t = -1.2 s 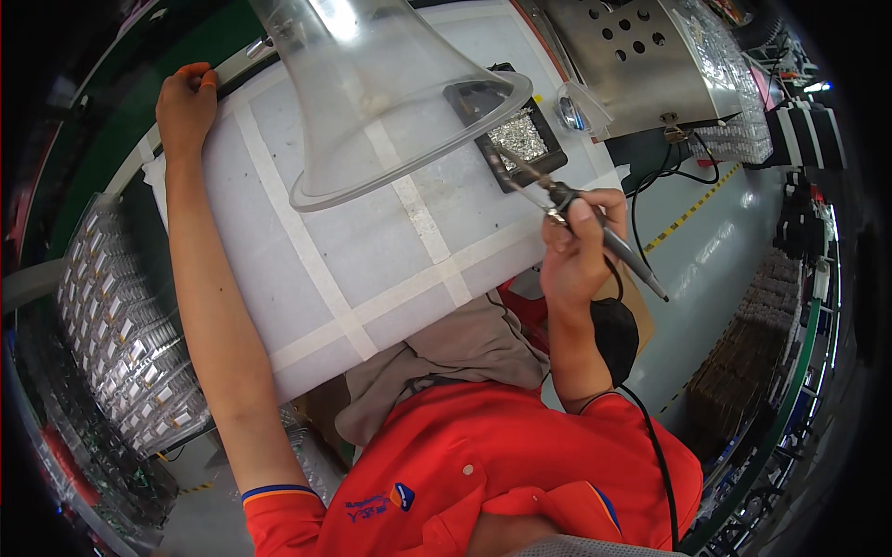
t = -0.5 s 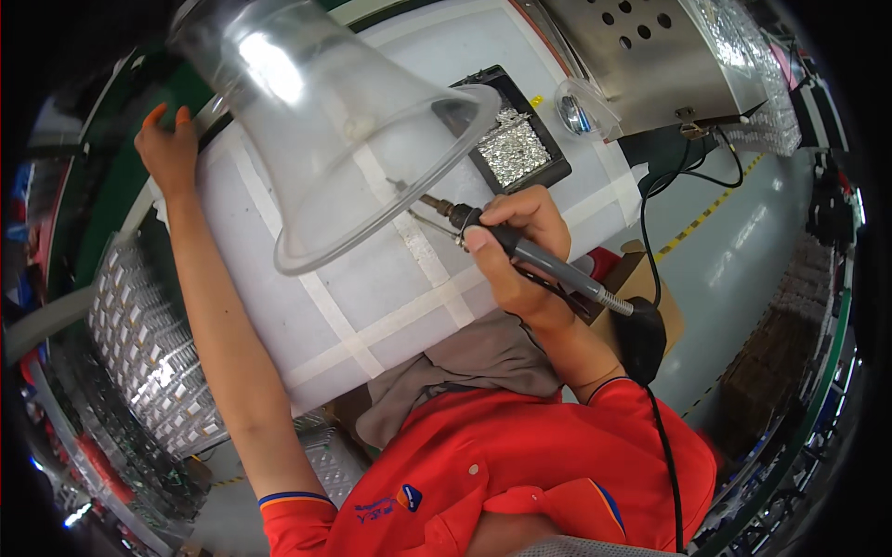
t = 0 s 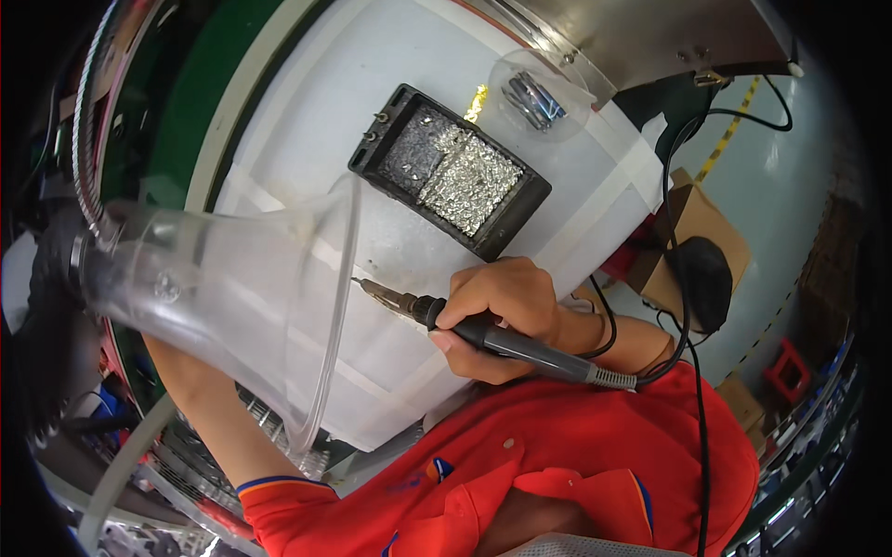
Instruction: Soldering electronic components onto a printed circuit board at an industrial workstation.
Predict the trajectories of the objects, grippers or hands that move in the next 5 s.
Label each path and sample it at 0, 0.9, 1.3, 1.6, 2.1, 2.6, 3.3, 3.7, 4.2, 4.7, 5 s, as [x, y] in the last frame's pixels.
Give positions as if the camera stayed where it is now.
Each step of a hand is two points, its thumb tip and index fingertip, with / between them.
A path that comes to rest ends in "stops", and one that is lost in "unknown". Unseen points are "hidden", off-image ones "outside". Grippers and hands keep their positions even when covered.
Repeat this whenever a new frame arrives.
gray soldering iron: [481, 331] [461, 344] [462, 350] [463, 338] [484, 297] [496, 266] [494, 264] [493, 259] [483, 256] [485, 250] [473, 251]
empty clear plastic tray: [247, 440] [247, 440] [247, 440] [247, 440] [247, 440] [247, 440] [247, 440] [254, 459] [253, 556] outside [399, 530]
left hand: [142, 267]/[117, 291] [163, 250]/[131, 242] [121, 251]/[113, 260] [118, 289]/[118, 301] [372, 372]/[322, 360] [365, 385]/[304, 379] [228, 450]/[222, 451] [255, 437]/[254, 440] outside outside outside
right hand: [424, 347]/[431, 334] [425, 346]/[431, 329] [421, 355]/[432, 341] [415, 354]/[425, 337] [438, 294]/[451, 281] [461, 258]/[476, 249] [466, 257]/[478, 243] [459, 246]/[474, 243] [460, 251]/[477, 242] [451, 244]/[469, 239] [429, 250]/[450, 240]

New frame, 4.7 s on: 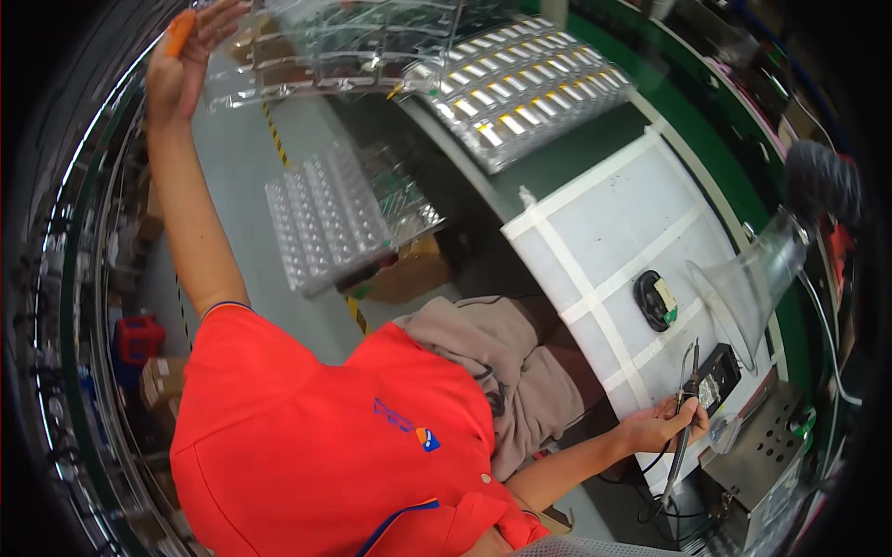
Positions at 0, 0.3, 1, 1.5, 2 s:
empty clear plastic tray: [341, 50] [272, 170] [331, 211] stops
left hand: [188, 20]/[214, 9] [199, 189]/[214, 186] [360, 191]/[335, 188] [357, 186]/[330, 187] [349, 191]/[331, 191]

